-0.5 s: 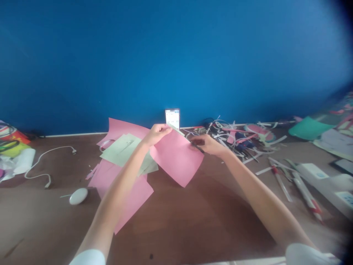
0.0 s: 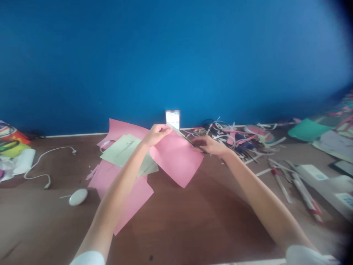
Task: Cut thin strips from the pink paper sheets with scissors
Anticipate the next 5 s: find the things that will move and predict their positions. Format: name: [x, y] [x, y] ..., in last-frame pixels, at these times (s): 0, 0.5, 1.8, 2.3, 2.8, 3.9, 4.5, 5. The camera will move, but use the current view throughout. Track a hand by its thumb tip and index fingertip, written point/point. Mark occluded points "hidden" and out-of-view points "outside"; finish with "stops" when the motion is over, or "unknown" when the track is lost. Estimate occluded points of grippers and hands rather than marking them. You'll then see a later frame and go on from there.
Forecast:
pink paper sheet: [178, 158] [181, 162] [181, 164] [181, 163] hidden [181, 163] [179, 164] [176, 160]
left hand: [173, 129]/[169, 135] [179, 135]/[178, 137] [180, 136]/[181, 137] [177, 134]/[177, 136] unknown

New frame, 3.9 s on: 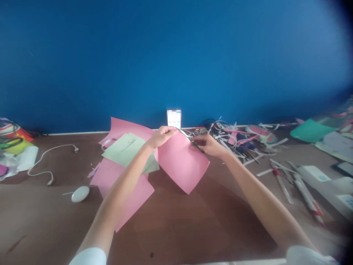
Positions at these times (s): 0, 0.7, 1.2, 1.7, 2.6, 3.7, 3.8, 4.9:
pink paper sheet: [183, 162] [180, 163] [177, 159] [179, 154] [180, 158] [180, 158] [180, 159] [182, 161]
left hand: [179, 132]/[180, 136] [179, 131]/[180, 135] [175, 128]/[179, 133] [175, 126]/[178, 131] [178, 129]/[178, 136] stops
right hand: [191, 149]/[186, 142] [192, 148]/[188, 145] [196, 150]/[193, 147] [198, 146]/[195, 144] [198, 149]/[194, 145] [196, 148]/[192, 145] stops

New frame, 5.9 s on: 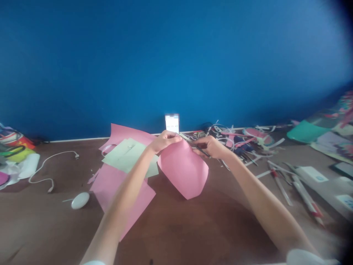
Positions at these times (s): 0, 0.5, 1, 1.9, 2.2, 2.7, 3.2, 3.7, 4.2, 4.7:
pink paper sheet: [184, 169] [187, 169] [184, 174] [180, 186] [180, 186] [180, 186] [181, 185] [181, 177] [183, 172] [180, 154]
black-handled scissors: [193, 146] [198, 143] [199, 137] [193, 149] [192, 149] [195, 147] [197, 147] [198, 149] [195, 147] [199, 134]
thin pale green paper strip: [185, 137] [195, 131] [192, 127] [179, 135] [172, 130] hidden hidden hidden hidden hidden
left hand: [182, 139]/[181, 144] [180, 145]/[182, 144] [177, 149]/[181, 145] [179, 140]/[179, 143] [173, 133]/[174, 137] [177, 149]/[177, 147] [175, 172]/[175, 160] [175, 155]/[176, 155] [176, 153]/[175, 152] [161, 146]/[167, 142]
right hand: [193, 151]/[189, 146] [197, 135]/[192, 140] [196, 138]/[194, 137] [192, 151]/[186, 146] [193, 152]/[187, 152] [195, 148]/[189, 148] [195, 149]/[189, 147] [195, 157]/[193, 149] [195, 155]/[189, 148] [197, 144]/[196, 135]

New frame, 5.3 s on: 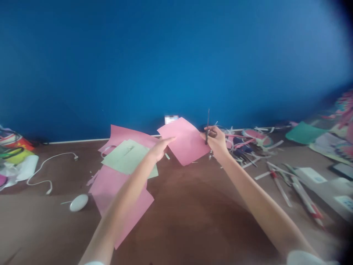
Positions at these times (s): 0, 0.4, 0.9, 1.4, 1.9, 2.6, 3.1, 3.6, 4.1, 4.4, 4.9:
pink paper sheet: [184, 141] [179, 145] [184, 143] [170, 130] [169, 129] [167, 129] [168, 130] [169, 129] [167, 128] stops
black-handled scissors: [207, 129] [195, 137] [201, 133] [195, 138] stops
left hand: [175, 139]/[176, 136] [174, 147]/[175, 143] [177, 147]/[179, 140] [166, 137]/[166, 130] [166, 136]/[166, 130] [165, 136]/[165, 131] [165, 136]/[165, 131] [167, 136]/[167, 131] [169, 138]/[167, 132] [168, 136]/[164, 128] [168, 136]/[164, 129]
right hand: [202, 135]/[205, 129] [193, 145]/[194, 137] [197, 140]/[200, 131] [192, 144]/[191, 138] [190, 146]/[190, 139] [191, 145]/[189, 141] [190, 146]/[190, 143] [190, 145]/[192, 145] [191, 144]/[191, 144] [191, 145]/[190, 139] [192, 146]/[190, 140]

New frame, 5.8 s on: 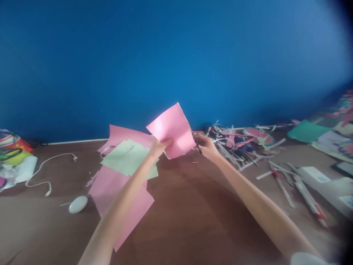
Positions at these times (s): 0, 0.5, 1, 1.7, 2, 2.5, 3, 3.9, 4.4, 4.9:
pink paper sheet: [173, 131] [172, 132] [173, 133] [172, 132] [173, 132] [173, 133] [173, 133] [177, 136] [177, 136] [180, 140]
left hand: [173, 140]/[168, 131] [173, 141]/[169, 133] [172, 141]/[168, 131] [172, 140]/[169, 133] [172, 140]/[169, 132] [172, 141]/[169, 132] [174, 142]/[171, 134] [176, 144]/[172, 135] [177, 144]/[173, 135] [179, 147]/[176, 137]

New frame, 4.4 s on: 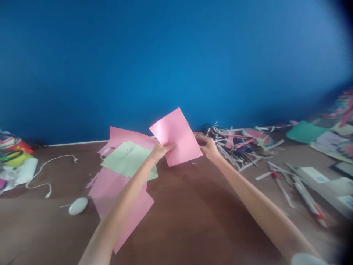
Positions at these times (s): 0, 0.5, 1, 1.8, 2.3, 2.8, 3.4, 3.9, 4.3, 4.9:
black-handled scissors: [199, 141] [199, 141] [197, 137] [209, 132] [198, 136] [200, 140] [200, 139] [201, 135] [201, 141] [201, 141]
right hand: [193, 145]/[190, 138] [194, 145]/[191, 137] [196, 144]/[192, 137] [203, 136]/[203, 132] [197, 143]/[193, 138] [196, 143]/[192, 139] [196, 143]/[193, 136] [197, 141]/[196, 137] [196, 144]/[193, 138] [196, 144]/[193, 137]

